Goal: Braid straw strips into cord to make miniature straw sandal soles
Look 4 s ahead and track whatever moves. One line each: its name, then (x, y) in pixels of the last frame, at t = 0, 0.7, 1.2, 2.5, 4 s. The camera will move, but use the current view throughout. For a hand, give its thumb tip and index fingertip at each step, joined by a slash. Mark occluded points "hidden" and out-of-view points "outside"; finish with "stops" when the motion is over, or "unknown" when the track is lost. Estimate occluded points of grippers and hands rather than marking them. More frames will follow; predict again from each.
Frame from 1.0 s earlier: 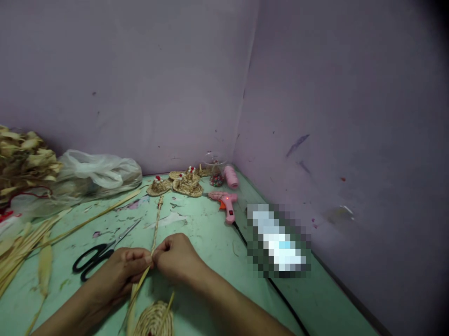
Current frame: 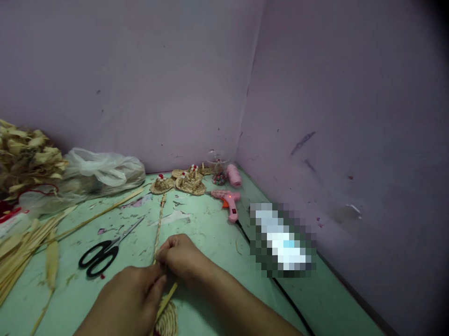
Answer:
right hand: (162, 264)/(159, 261) (160, 258)/(159, 258) (160, 255)/(159, 257) (160, 257)/(156, 264) (155, 264)/(154, 269)

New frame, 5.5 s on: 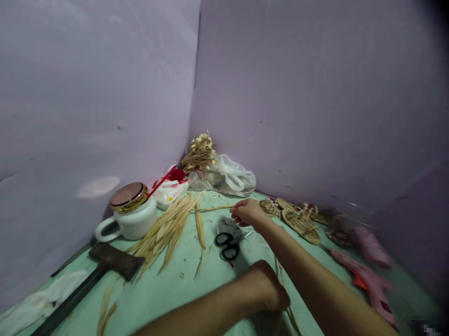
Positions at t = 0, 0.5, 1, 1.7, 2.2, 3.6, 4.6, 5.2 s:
braided straw cord: (279, 280) (282, 279) (285, 279) (291, 284) (288, 283) (291, 285) (285, 285) (291, 280)
long straw strip: (223, 207) (220, 214) (325, 311) (314, 308) (312, 319) outside outside outside
right hand: (231, 211)/(232, 214) (227, 206)/(228, 208) (312, 306)/(326, 328) (302, 288)/(296, 285) (303, 302)/(292, 294) (299, 309)/(301, 311) (290, 297)/(294, 303) (295, 294)/(299, 303)

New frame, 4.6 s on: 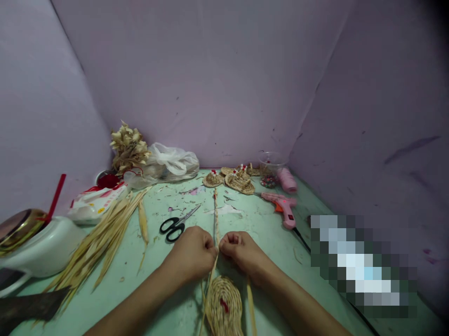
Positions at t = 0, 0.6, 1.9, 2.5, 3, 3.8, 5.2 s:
left hand: (213, 253)/(210, 264) (219, 242)/(222, 246) (223, 247)/(218, 254) (213, 254)/(213, 260) (227, 281)/(232, 272) (222, 254)/(222, 257) (217, 253)/(212, 255)
right hand: (221, 248)/(224, 251) (220, 244)/(224, 250) (218, 245)/(226, 246) (219, 249)/(224, 253) (219, 251)/(222, 251) (220, 251)/(221, 250) (230, 286)/(229, 275)

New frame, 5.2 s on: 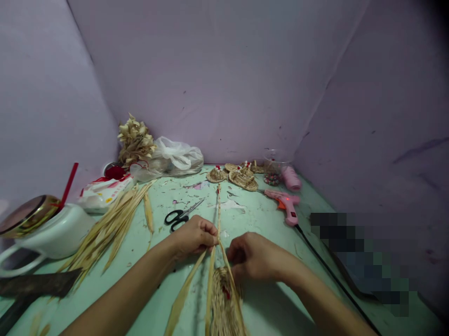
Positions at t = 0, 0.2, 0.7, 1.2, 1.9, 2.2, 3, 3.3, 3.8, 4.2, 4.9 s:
woven straw sandal sole: (224, 301) (225, 302) (251, 230) (251, 223) stops
left hand: (221, 243)/(216, 245) (220, 243)/(215, 245) (222, 246)/(217, 250) (221, 248)/(218, 252) (219, 250)/(220, 251) (216, 251)/(218, 252) (220, 263)/(220, 273) unknown
right hand: (232, 274)/(231, 265) (231, 290)/(233, 270) (246, 216)/(243, 212) (226, 249)/(226, 250) (221, 244)/(228, 250) (220, 243)/(229, 249) (220, 248)/(225, 249) (218, 247)/(224, 248) (217, 246)/(225, 247) (216, 247)/(225, 247) (221, 252)/(226, 252)

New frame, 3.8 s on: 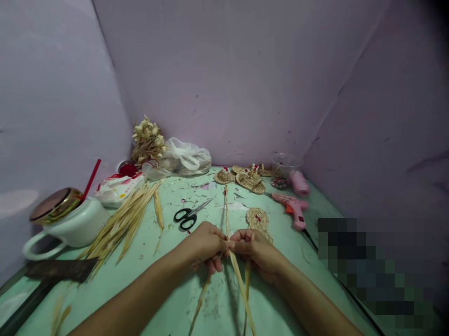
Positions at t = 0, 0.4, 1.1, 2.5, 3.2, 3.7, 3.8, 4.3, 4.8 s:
left hand: (229, 246)/(230, 251) (226, 253)/(224, 254) (227, 250)/(224, 252) (224, 251)/(219, 248) (229, 250)/(225, 250) (225, 253)/(227, 255) (222, 254)/(222, 258) (157, 192)/(154, 196) (158, 208)/(154, 207)
right hand: (226, 245)/(233, 246) (224, 245)/(233, 247) (228, 251)/(233, 251) (251, 281)/(237, 268) (236, 245)/(233, 241) (228, 247)/(231, 251) (226, 245)/(230, 249) (223, 243)/(230, 251) (222, 245)/(230, 252)

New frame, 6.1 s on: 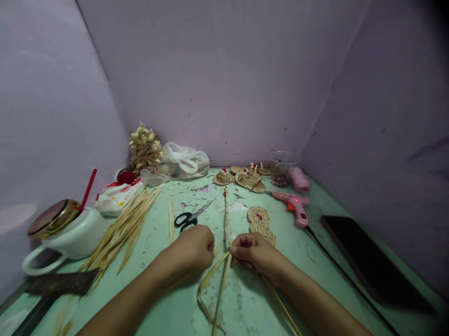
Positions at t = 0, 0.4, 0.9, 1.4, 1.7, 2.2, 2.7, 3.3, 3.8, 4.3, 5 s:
wide tapered straw strip: (186, 271) (197, 287) (191, 293) (197, 293) (197, 293) (199, 293) (199, 296) (197, 291) (248, 296) (263, 298) (263, 300)
left hand: (209, 256)/(209, 260) (219, 257)/(216, 264) (222, 256)/(223, 261) (226, 258)/(224, 262) (226, 256)/(224, 259) (227, 253)/(224, 253) (226, 256)/(224, 259) (226, 256)/(225, 258) (233, 258)/(227, 256) (237, 257)/(232, 252) (229, 256)/(231, 258)

